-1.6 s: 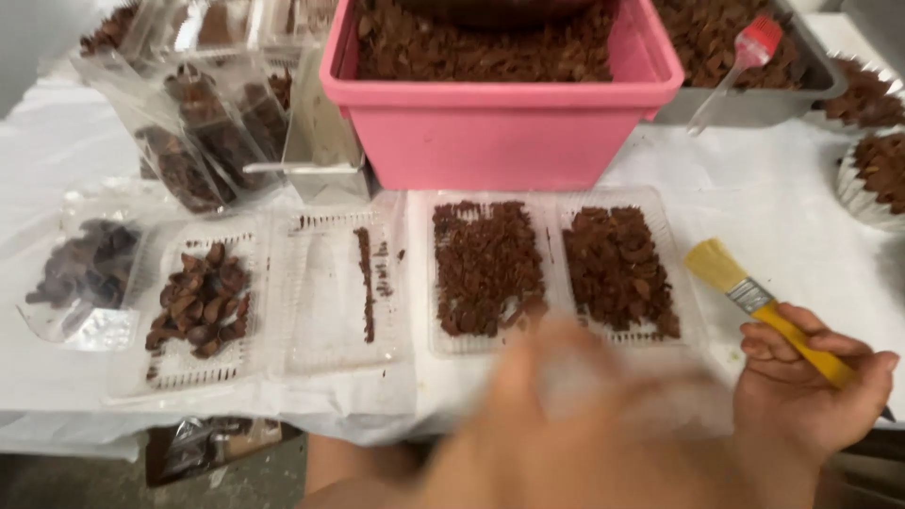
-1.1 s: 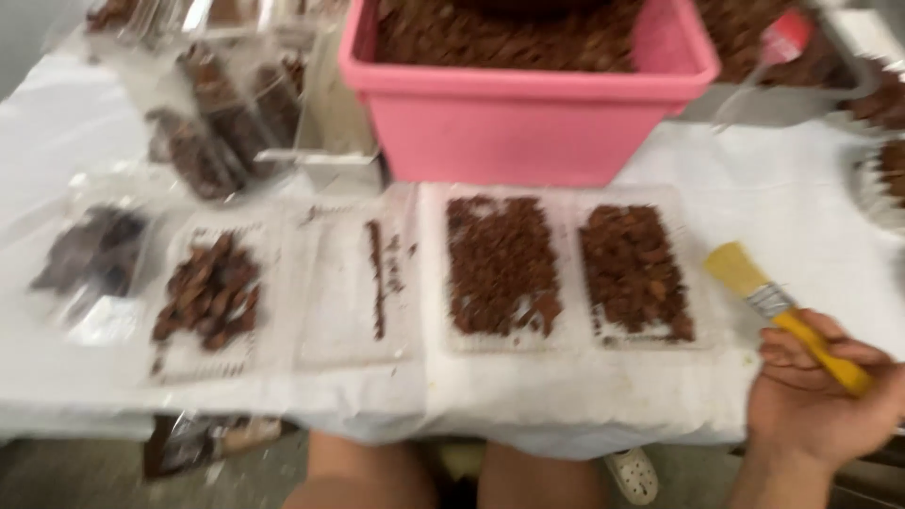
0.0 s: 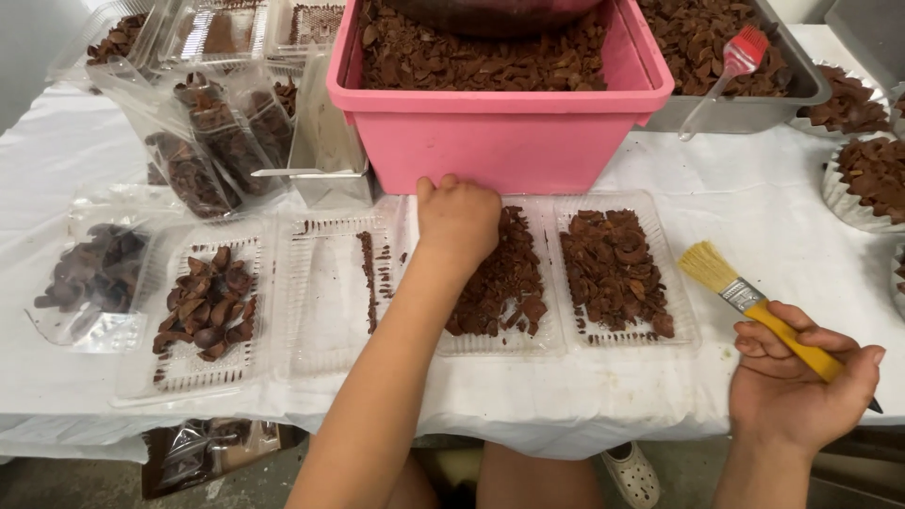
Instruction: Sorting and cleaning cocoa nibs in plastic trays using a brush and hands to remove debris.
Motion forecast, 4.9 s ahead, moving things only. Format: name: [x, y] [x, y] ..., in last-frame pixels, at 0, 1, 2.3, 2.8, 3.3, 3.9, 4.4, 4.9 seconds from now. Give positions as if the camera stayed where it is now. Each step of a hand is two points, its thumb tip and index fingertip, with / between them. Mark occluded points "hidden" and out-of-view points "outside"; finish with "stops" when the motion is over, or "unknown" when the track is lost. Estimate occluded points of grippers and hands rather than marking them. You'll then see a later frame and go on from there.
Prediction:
yellow-handled brush: [759, 311] [564, 301] [582, 264] [580, 253] [576, 260] [564, 265] [582, 262] [544, 300]
brown cocoa piece: hidden [494, 223] [503, 216] [502, 221] [509, 228] [500, 217] [501, 204] [486, 196]
left hand: [471, 225]/[478, 221] [496, 219]/[507, 182] [506, 215]/[518, 189] [491, 216]/[510, 192] [500, 236]/[519, 198] [492, 226]/[504, 193] [494, 208]/[488, 184] [478, 192]/[476, 175]
right hand: [874, 351]/[805, 343] [633, 351]/[581, 343] [671, 346]/[596, 323] [661, 320]/[598, 304] [649, 326]/[592, 308] [632, 330]/[578, 316] [660, 358]/[592, 323] [611, 341]/[557, 340]

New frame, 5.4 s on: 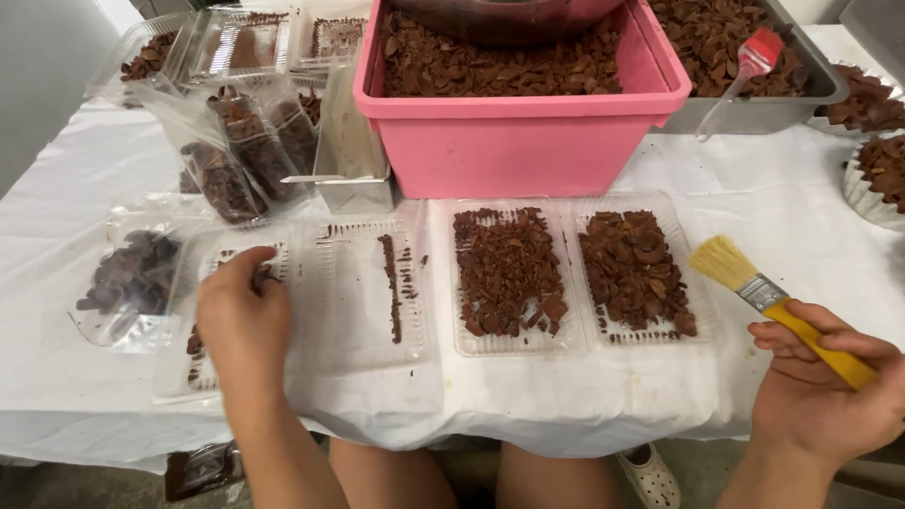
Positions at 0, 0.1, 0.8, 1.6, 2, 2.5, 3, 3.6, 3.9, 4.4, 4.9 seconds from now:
yellow-handled brush: [778, 310] [776, 311] [770, 320] [685, 313] [634, 307] [637, 296] [626, 285] [666, 297] [651, 298] [756, 304] [784, 314]
brown cocoa piece: hidden hidden hidden [542, 242] [547, 240] [536, 228] [549, 225] [551, 219] [539, 209] [275, 223] hidden
left hand: [258, 288]/[273, 252] [319, 275]/[326, 245] [529, 294]/[531, 291] [546, 257]/[550, 226] [539, 247]/[549, 221] [523, 228]/[546, 198] [535, 220]/[549, 210] [539, 221]/[556, 205] [527, 211]/[542, 197] [268, 244]/[264, 214] [464, 245]/[463, 230]
right hand: [895, 347]/[822, 347] [902, 355]/[824, 350] [894, 364]/[819, 353] [827, 380]/[733, 361] [761, 376]/[663, 354] [753, 366]/[667, 347] [745, 345]/[661, 328] [794, 419]/[683, 359] [764, 415]/[673, 368] [876, 372]/[795, 348] [901, 367]/[828, 354]

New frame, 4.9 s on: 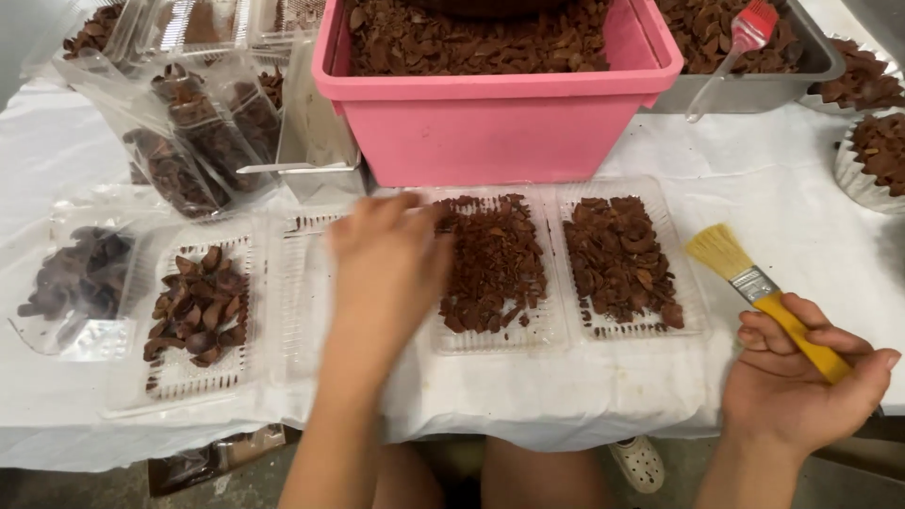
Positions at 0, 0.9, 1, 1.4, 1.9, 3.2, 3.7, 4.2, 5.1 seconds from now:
yellow-handled brush: [769, 301] [765, 302] [762, 298] [571, 295] [592, 275] [716, 296] [754, 309] [755, 314] [718, 314]
brown cocoa piece: hidden [520, 221] [525, 216] [513, 200] [510, 210] hidden hidden hidden hidden
left hand: [438, 238]/[437, 221] [514, 231]/[501, 242] [518, 228]/[526, 233] [505, 214]/[524, 185] [522, 225]/[530, 190] [256, 228]/[276, 187] [373, 258]/[404, 229] [466, 250]/[500, 230] [521, 275]/[505, 267]
right hand: [886, 355]/[813, 342] [881, 354]/[808, 342] [877, 362]/[804, 339] [657, 343]/[594, 345] [698, 350]/[620, 330] [836, 338]/[760, 333] [872, 348]/[805, 343] [875, 352]/[806, 349] [838, 369]/[765, 355]

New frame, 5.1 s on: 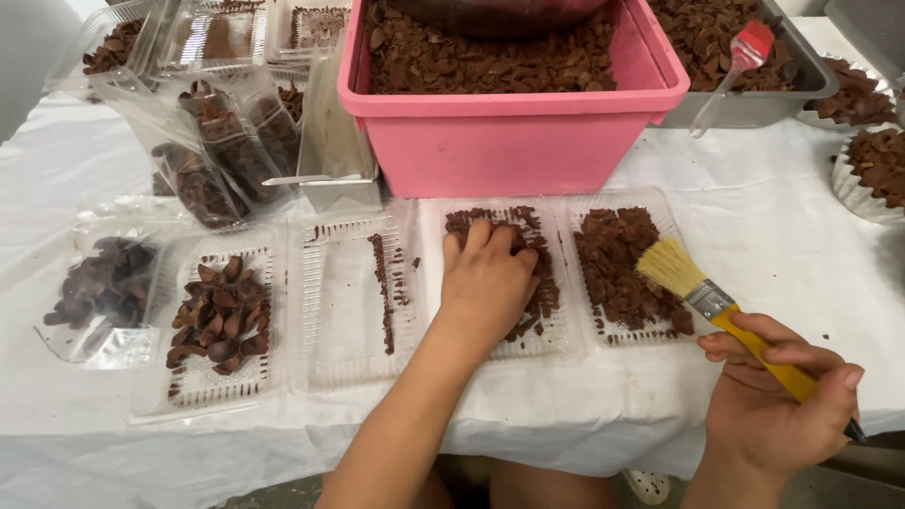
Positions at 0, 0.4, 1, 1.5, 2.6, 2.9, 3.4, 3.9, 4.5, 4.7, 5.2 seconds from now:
yellow-handled brush: [728, 317] [670, 295] [585, 329] [644, 325] [614, 306] [667, 296] [579, 310] [770, 309] [770, 318] [767, 320] [612, 314]
brown cocoa piece: hidden [538, 225] [529, 224] [538, 227] [526, 235] [520, 219] [509, 223] hidden hidden hidden hidden
left hand: [536, 280]/[520, 272] [542, 235]/[550, 218] [526, 222]/[551, 229] [538, 240]/[546, 212] [529, 248]/[542, 219] [512, 221]/[539, 214] [513, 226]/[542, 202] [229, 302]/[215, 283] [520, 266]/[529, 257] [515, 257]/[516, 259] [550, 261]/[551, 230]
right hand: [844, 368]/[773, 356] [790, 376]/[706, 347] [663, 376]/[605, 378] [773, 412]/[683, 388] [713, 370]/[638, 364] [792, 413]/[698, 367] [657, 417]/[590, 375] [881, 370]/[807, 345] [883, 369]/[812, 353] [878, 370]/[807, 355] [686, 374]/[625, 362]

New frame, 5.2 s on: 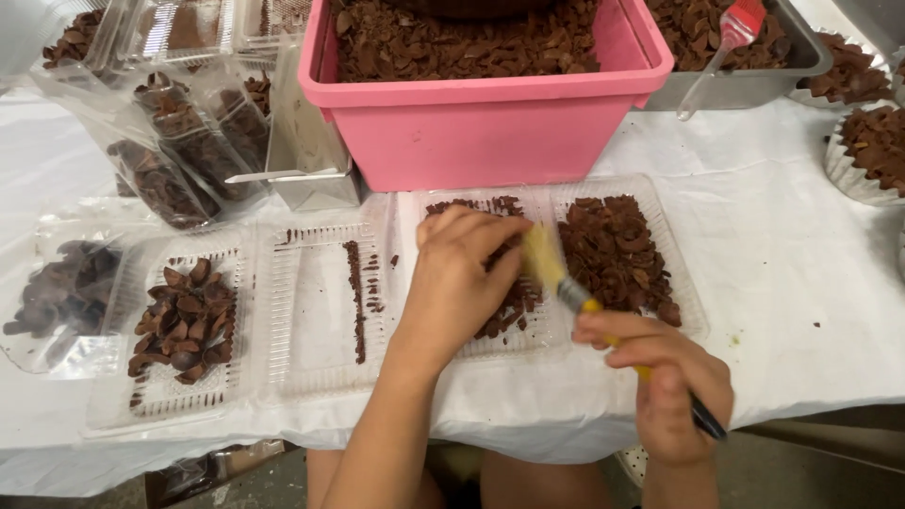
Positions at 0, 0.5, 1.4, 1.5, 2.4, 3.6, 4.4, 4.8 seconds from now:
yellow-handled brush: [591, 308] [622, 319] [606, 290] [603, 289] [631, 310] [742, 305] [737, 306] [688, 317]
brown cocoa piece: [516, 240] [513, 236] [526, 236] [524, 236] hidden [183, 292] hidden hidden
left hand: [528, 254]/[529, 222] [512, 245]/[524, 219] [523, 250]/[526, 216] [523, 248]/[526, 216] [468, 325]/[466, 309] [181, 308]/[177, 279] [499, 259]/[507, 253] [526, 245]/[527, 239]
right hand: [665, 370]/[605, 356] [727, 423]/[644, 378] [711, 384]/[631, 350] [706, 375]/[628, 349] [746, 377]/[664, 362] [854, 358]/[782, 345] [838, 355]/[777, 340] [834, 442]/[734, 383]

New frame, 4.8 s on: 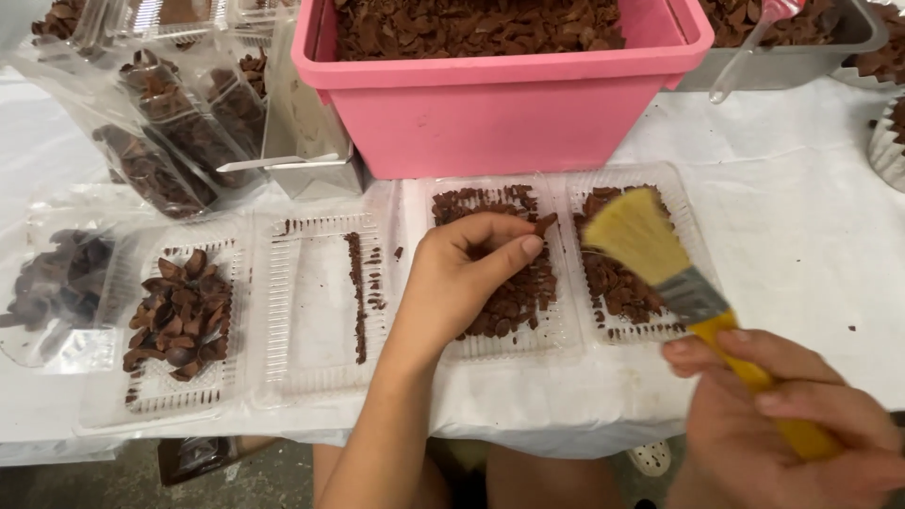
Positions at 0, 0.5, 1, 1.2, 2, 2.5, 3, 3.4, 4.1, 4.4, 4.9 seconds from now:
yellow-handled brush: [717, 327] [618, 324] [642, 307] [676, 292] [792, 314] [769, 318] [633, 307] [589, 313] [779, 296] [786, 304] [782, 304]
brown cocoa piece: [544, 223] [532, 229] [522, 236] [534, 227] hidden hidden hidden hidden hidden hidden hidden
left hand: [538, 242]/[538, 235] [531, 252]/[531, 246] [537, 248]/[527, 221] [541, 242]/[532, 215] [354, 310]/[335, 272] [479, 269]/[484, 268] [491, 253]/[497, 236] [488, 244]/[498, 228] [206, 296]/[212, 269] [457, 340]/[441, 268] [465, 291]/[469, 272]
right hand: [887, 479]/[766, 400] [730, 397]/[646, 379] [800, 399]/[682, 373] [834, 400]/[715, 355] outside/[837, 352] [894, 387]/[813, 358] [756, 406]/[669, 368] [682, 396]/[613, 372] [886, 334]/[818, 333] outside/[837, 347] outside/[833, 347]

